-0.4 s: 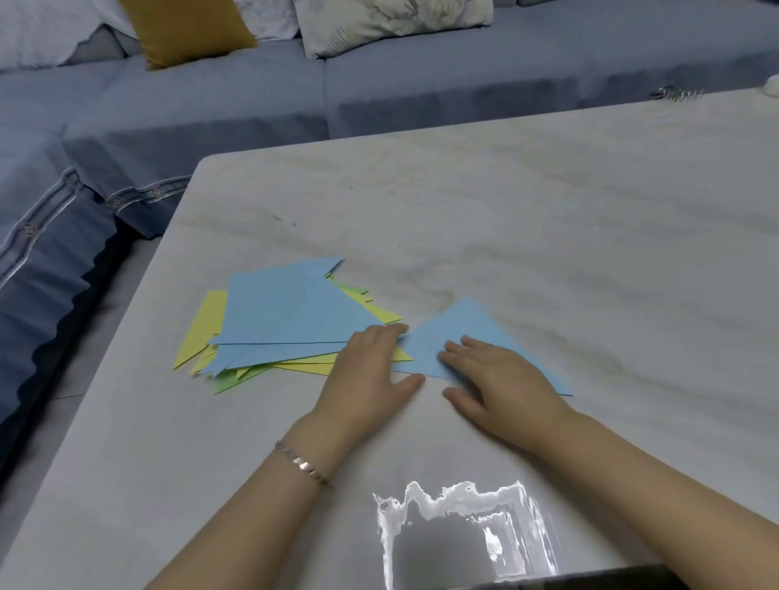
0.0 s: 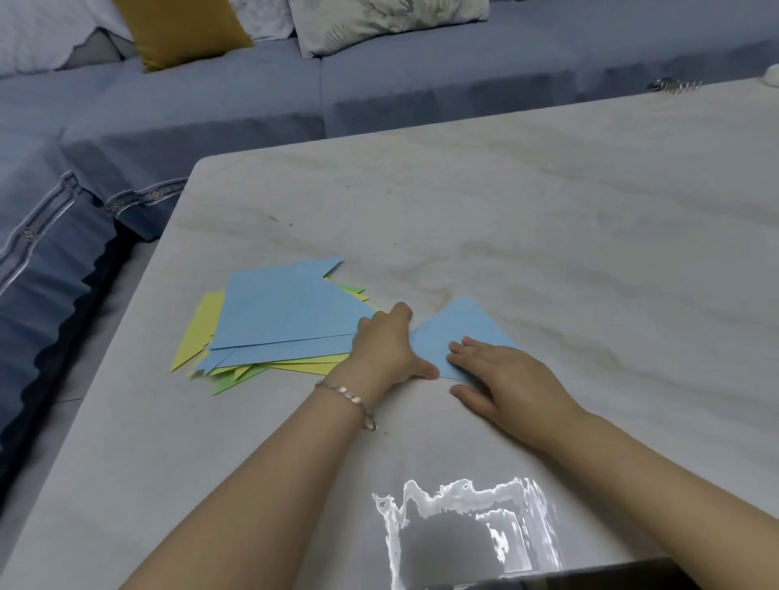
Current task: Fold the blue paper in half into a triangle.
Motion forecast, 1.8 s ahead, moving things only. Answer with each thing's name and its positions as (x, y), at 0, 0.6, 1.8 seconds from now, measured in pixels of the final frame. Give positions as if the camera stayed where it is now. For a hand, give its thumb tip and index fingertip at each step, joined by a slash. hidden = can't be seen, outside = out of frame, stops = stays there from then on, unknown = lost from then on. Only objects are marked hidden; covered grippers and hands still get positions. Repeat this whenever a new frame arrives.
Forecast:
blue paper triangle: (469, 342) (491, 347) (390, 363)
left hand: (440, 370)/(410, 316) (441, 359)/(431, 345) (341, 427)/(348, 411)
right hand: (451, 384)/(447, 351) (487, 397)/(479, 371) (493, 398)/(489, 386)

